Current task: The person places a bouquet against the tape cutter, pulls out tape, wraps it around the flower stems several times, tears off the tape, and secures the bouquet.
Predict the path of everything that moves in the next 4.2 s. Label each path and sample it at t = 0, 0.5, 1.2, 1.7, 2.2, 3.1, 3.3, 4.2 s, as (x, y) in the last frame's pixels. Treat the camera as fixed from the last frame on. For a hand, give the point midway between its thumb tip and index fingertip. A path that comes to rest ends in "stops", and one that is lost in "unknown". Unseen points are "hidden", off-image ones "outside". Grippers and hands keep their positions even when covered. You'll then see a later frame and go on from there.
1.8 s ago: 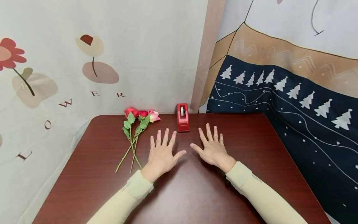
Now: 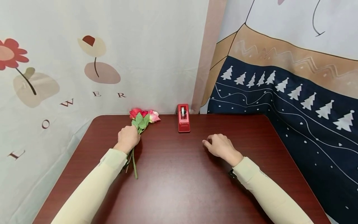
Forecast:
bouquet of red and pink roses: (138, 131) (137, 131) (140, 133) (143, 133) (144, 133) (145, 133) (145, 133) (148, 136)
left hand: (131, 136) (130, 137) (134, 139) (137, 139) (135, 133) (137, 140) (136, 141) (148, 141)

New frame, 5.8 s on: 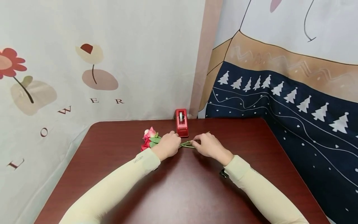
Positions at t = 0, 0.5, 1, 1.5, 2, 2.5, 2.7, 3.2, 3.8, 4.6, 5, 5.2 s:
strip of clear tape: hidden hidden hidden hidden hidden hidden hidden (182, 123) (182, 126) (183, 134) stops
left hand: (172, 146) (171, 133) stops
right hand: (187, 144) (186, 136) (179, 126) (178, 126) (179, 125) (179, 126) (179, 125) (179, 125) (179, 131) (180, 140) stops

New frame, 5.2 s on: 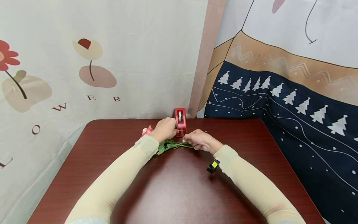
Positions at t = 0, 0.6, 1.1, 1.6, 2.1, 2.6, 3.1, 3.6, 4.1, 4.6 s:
left hand: (172, 132) (173, 131) (172, 131) (168, 136) (172, 149) stops
right hand: (179, 142) (179, 146) (179, 147) (179, 150) (178, 152) (177, 152) (178, 153) (181, 153) (181, 151) (176, 149)

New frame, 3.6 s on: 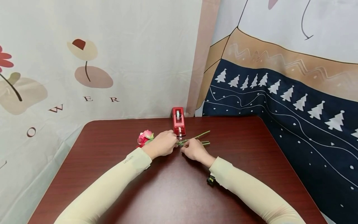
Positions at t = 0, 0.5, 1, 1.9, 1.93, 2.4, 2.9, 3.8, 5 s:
right hand: (180, 152) (180, 151) (174, 148) (172, 151) (172, 150) (179, 134) (177, 141) (177, 142) (179, 141)

